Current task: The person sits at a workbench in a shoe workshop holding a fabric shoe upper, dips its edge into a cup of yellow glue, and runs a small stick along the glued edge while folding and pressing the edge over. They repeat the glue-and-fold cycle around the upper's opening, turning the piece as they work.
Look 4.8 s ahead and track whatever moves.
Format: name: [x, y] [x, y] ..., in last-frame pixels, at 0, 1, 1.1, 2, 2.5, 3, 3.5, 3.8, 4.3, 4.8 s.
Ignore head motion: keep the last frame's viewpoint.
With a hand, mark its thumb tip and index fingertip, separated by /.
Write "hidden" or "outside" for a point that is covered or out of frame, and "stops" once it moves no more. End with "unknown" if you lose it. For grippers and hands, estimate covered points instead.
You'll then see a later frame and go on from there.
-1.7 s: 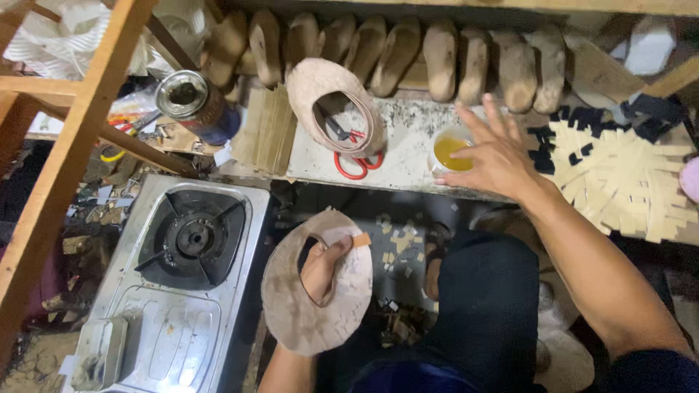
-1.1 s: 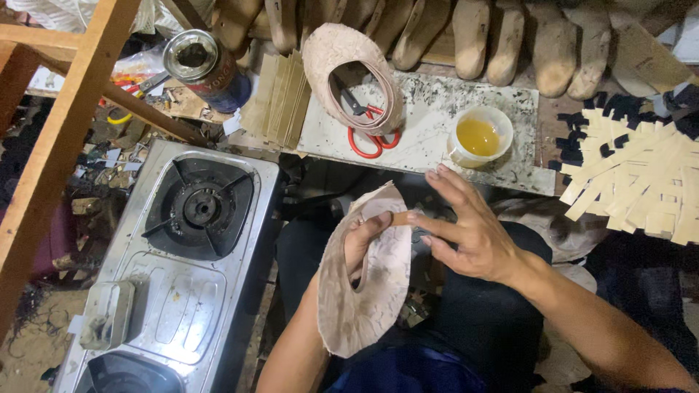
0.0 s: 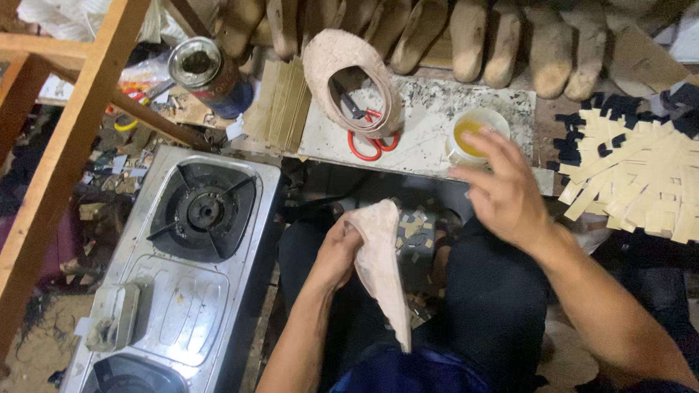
pale pink fabric shoe upper with tan tab: [379, 262] [375, 288] [372, 287] [382, 285] [372, 279] [360, 260] [380, 264] [382, 268] [381, 270] [398, 268]
left hand: [367, 228]/[374, 214] [379, 215]/[389, 203] [380, 219]/[389, 205] [384, 209]/[390, 200] [380, 218]/[385, 207] [371, 198]/[376, 187] [393, 200]/[397, 185] [392, 200]/[403, 193] [394, 205]/[402, 190] [404, 210]/[408, 194]
right hand: [473, 187]/[453, 173] [426, 245]/[411, 220] [423, 251]/[401, 236] [432, 239]/[412, 240] [440, 161]/[454, 132] [465, 158]/[481, 167] [446, 213]/[420, 199] [448, 219]/[422, 204] [445, 232]/[419, 221] [426, 242]/[425, 205]

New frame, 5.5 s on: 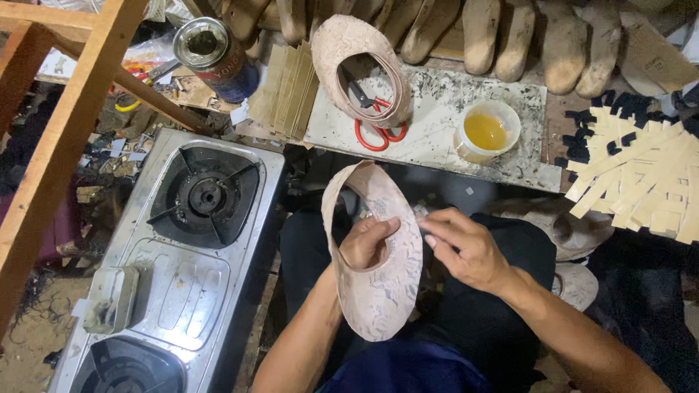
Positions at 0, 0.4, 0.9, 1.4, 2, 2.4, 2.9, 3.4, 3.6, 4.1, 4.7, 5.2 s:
pale pink fabric shoe upper with tan tab: [377, 253] [375, 254] [373, 254] [369, 259] [361, 254] [372, 253] [373, 250] [367, 245] [370, 244] [363, 255] [357, 254] [356, 262]
left hand: [394, 220]/[413, 223] [394, 224]/[407, 223] [391, 217]/[406, 229] [392, 225]/[401, 237] [380, 230]/[395, 233] [398, 234]/[418, 237] [399, 230]/[416, 235] [391, 223]/[409, 226] [388, 220]/[406, 224] [395, 239]/[409, 245] [392, 241]/[409, 240] [394, 247]/[410, 243]
right hand: [433, 240]/[421, 222] [438, 241]/[417, 229] [442, 237]/[421, 225] [434, 216]/[434, 183] [472, 164]/[485, 158] [436, 241]/[411, 223] [439, 240]/[421, 230] [441, 252]/[417, 246] [444, 248]/[420, 238] [450, 195]/[451, 169] [442, 250]/[422, 231] [444, 248]/[422, 240]

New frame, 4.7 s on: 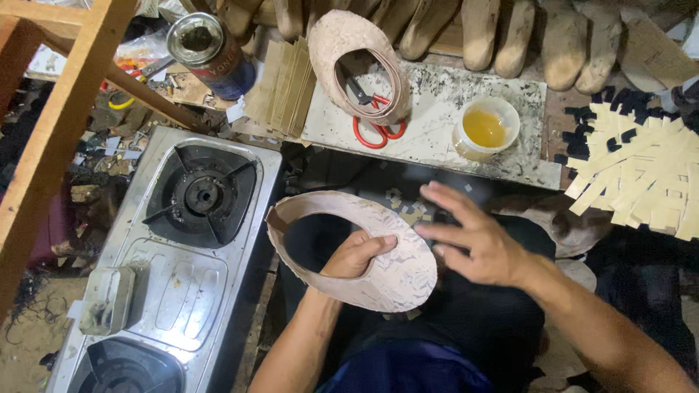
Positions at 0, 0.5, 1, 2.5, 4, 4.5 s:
pale pink fabric shoe upper with tan tab: [356, 253] [355, 261] [365, 263] [362, 283] [340, 271] [340, 275]
left hand: [391, 240]/[408, 238] [393, 246]/[409, 241] [401, 247]/[417, 241] [414, 272]/[431, 259] [390, 246]/[406, 239] [372, 234]/[379, 233]
right hand: [442, 248]/[421, 229] [444, 246]/[421, 239] [440, 235]/[416, 223] [436, 252]/[410, 243] [438, 243]/[424, 241] [458, 198]/[439, 181]

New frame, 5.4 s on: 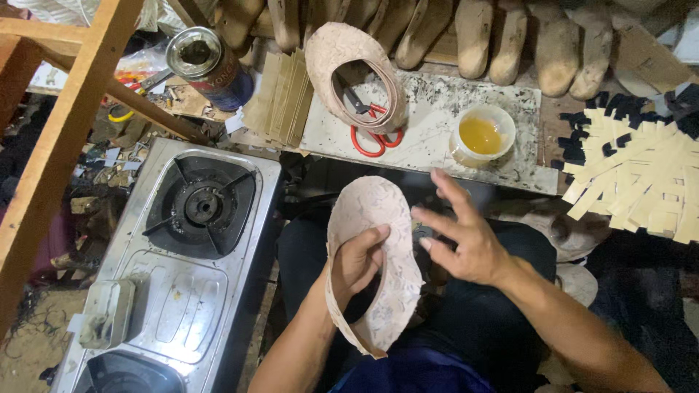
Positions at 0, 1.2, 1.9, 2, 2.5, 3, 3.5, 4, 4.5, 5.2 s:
pale pink fabric shoe upper with tan tab: [375, 262] [374, 262] [379, 254] [377, 254] [382, 252] [375, 249] [384, 241] [369, 241] [377, 238] [370, 220]
left hand: [385, 230]/[392, 208] [380, 224]/[383, 206] [387, 226]/[400, 231] [387, 226]/[401, 232] [395, 228]/[406, 227] [388, 223]/[400, 217] [394, 223]/[405, 224] [391, 227]/[402, 226] [401, 228]/[413, 232] [386, 211]/[389, 219]
right hand: [428, 242]/[415, 216] [435, 232]/[412, 235] [452, 166]/[470, 133] [459, 167]/[475, 146] [434, 251]/[415, 232] [438, 242]/[422, 232] [424, 251]/[423, 212] [472, 157]/[488, 154] [432, 233]/[414, 216] [418, 265]/[418, 214]

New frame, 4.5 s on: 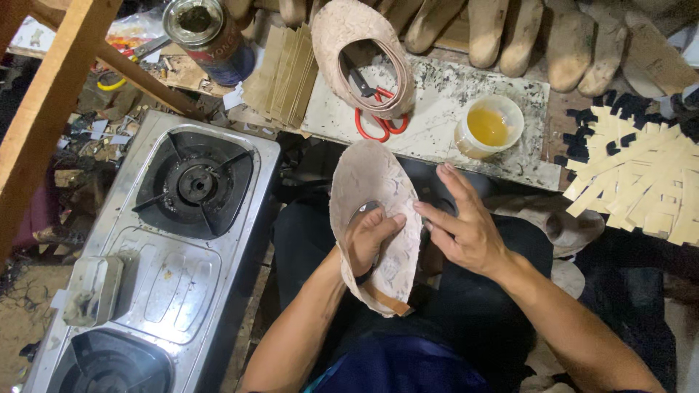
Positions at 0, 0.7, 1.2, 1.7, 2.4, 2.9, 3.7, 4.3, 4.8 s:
pale pink fabric shoe upper with tan tab: [376, 226] [367, 208] [346, 212] [354, 205] [368, 207] [388, 217] [373, 222] [353, 231] [586, 255]
left hand: [400, 217]/[411, 222] [385, 199]/[388, 207] [380, 219]/[387, 220] [372, 214]/[386, 214] [385, 220]/[397, 225] [396, 223]/[408, 232] [397, 226]/[410, 231] [391, 213]/[407, 214] [348, 182]/[353, 177]
right hand: [431, 223]/[415, 206] [415, 254]/[419, 203] [455, 150]/[474, 118] [456, 197]/[458, 186] [433, 253]/[409, 245] [430, 252]/[410, 258] [436, 254]/[417, 254] [405, 276]/[439, 221] [554, 316]/[628, 297]

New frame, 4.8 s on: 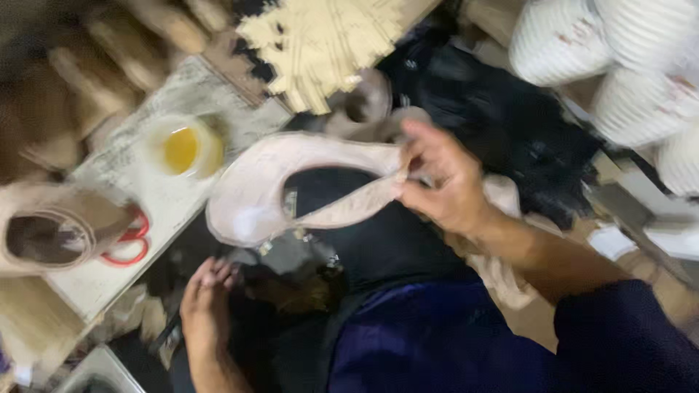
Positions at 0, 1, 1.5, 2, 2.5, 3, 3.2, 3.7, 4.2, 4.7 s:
pale pink fabric shoe upper with tan tab: [300, 186] [485, 170] [410, 136] [402, 138] [383, 161] stops
pale pink fabric shoe upper with tan tab: [57, 227] [57, 227] [57, 227] [57, 227] [57, 227] [52, 231] [57, 236] [196, 334] [259, 357] [267, 323]
left hand: [208, 277]/[212, 263] [260, 261]/[263, 262] [266, 273]/[261, 268] [262, 276]/[261, 270] [182, 256]/[146, 244] [161, 226]/[136, 220] [136, 238]/[154, 237] [204, 278]/[198, 287] [236, 304]/[240, 307] [243, 297]/[243, 286]
right hand: [399, 191]/[408, 126] [514, 144]/[538, 116] [419, 97]/[426, 105] [416, 112]/[438, 90] [397, 143]/[396, 125] [391, 132]/[386, 114] [394, 135]/[387, 118] [338, 171]/[324, 152] [216, 181]/[198, 141] [230, 185]/[211, 151]

